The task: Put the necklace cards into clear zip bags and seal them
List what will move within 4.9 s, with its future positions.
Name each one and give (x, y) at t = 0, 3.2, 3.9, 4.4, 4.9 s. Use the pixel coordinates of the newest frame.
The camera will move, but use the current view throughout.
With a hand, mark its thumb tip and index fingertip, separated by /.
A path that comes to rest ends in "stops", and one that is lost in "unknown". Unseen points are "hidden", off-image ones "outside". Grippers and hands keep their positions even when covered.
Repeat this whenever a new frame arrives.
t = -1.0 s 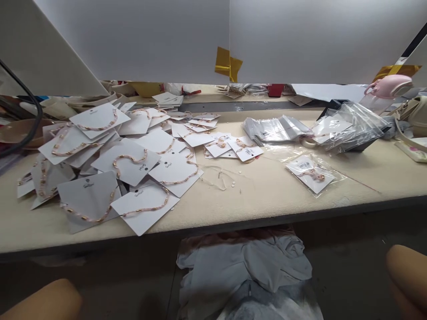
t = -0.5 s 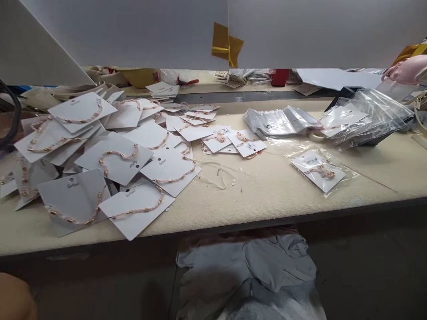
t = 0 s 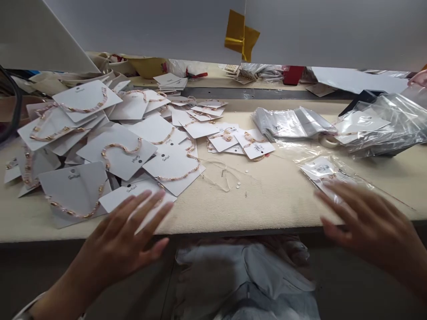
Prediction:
necklace card in clear zip bag: (326, 175) (326, 175) (267, 209) stops
left hand: (161, 225)/(172, 203) (245, 169)/(239, 156) (252, 155)/(254, 154) (253, 173)/(261, 170) (250, 167)/(256, 164)
right hand: (321, 200)/(320, 179) (282, 145)/(286, 143) (247, 157)/(240, 152) (249, 159)/(253, 164) (301, 111)/(302, 117)

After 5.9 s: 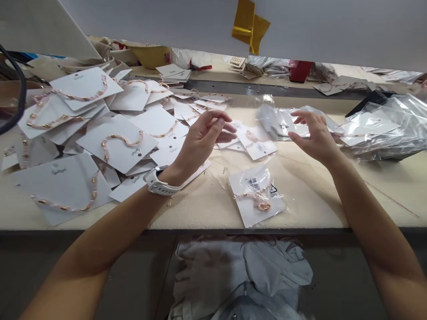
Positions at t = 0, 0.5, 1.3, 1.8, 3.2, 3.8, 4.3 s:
necklace card in clear zip bag: (257, 190) (256, 166) (248, 186) (246, 185) (252, 184) stops
left hand: (224, 120)/(229, 122) (230, 28)/(250, 42) (241, 141)/(240, 131) (233, 152)/(241, 140) (229, 183)/(241, 189) (225, 185)/(240, 194) (239, 175)/(263, 177)
right hand: (289, 133)/(286, 122) (284, 158)/(265, 144) (265, 152)/(254, 139) (279, 156)/(269, 153) (286, 187)/(278, 192) (287, 189)/(272, 196) (294, 171)/(276, 188)

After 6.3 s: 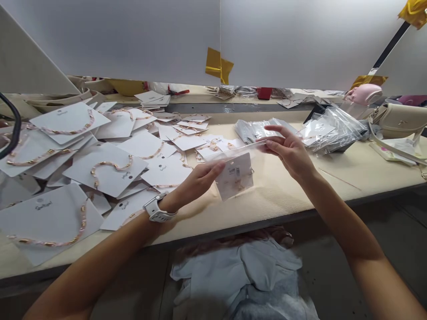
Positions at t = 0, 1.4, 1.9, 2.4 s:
necklace card in clear zip bag: (236, 174) (298, 147) stops
left hand: (227, 161)/(231, 174) (237, 220)/(245, 229) unknown
right hand: (265, 140)/(266, 128) (236, 270)/(221, 266) (225, 303)/(215, 287) (222, 249)/(212, 244)

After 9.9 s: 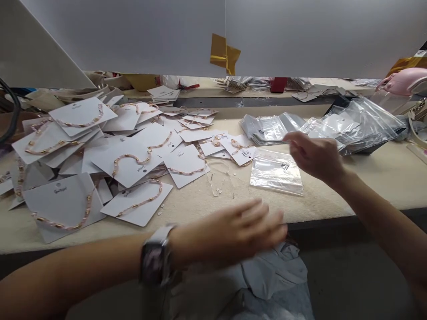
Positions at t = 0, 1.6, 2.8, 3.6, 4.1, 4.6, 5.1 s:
empty clear zip bag: (276, 172) (262, 158) (235, 164) (233, 176) (214, 126) (212, 122) (235, 155)
white card with pink necklace: (240, 148) (240, 148) (240, 148) (240, 148) (241, 150) (260, 128) (332, 129)
left hand: (265, 225)/(279, 206) (251, 186)/(247, 151) (209, 134)/(212, 123) (226, 149)/(227, 137) (189, 122)/(184, 100) (184, 118)/(184, 90) (210, 139)/(221, 117)
right hand: (284, 140)/(278, 143) (255, 142)/(280, 156) (301, 116)/(294, 119) (258, 140)/(248, 153) (247, 159)/(247, 146) (270, 133)/(268, 122) (302, 118)/(281, 109)

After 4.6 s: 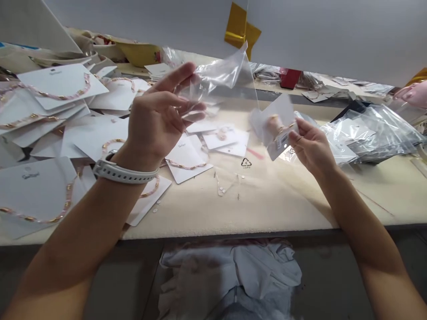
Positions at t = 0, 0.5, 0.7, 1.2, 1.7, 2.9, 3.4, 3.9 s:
empty clear zip bag: (223, 111) (247, 152) (249, 157) (244, 167) (242, 173) (229, 166) (235, 157) (238, 161)
white card with pink necklace: (276, 125) (357, 135) (357, 136) (316, 137) (279, 179) (295, 162) (334, 123) (233, 51)
left hand: (193, 103)/(196, 67) (222, 131)/(238, 106) (227, 136)/(241, 115) (230, 139)/(242, 122) (232, 140)/(245, 123) (229, 136)/(234, 123) (224, 130)/(231, 104) (225, 125)/(228, 102)
right hand: (286, 132)/(284, 119) (324, 119)/(298, 106) (325, 119)/(296, 108) (317, 111)/(298, 129) (283, 177)/(276, 173) (304, 156)/(306, 168) (341, 118)/(357, 102) (270, 41)/(243, 9)

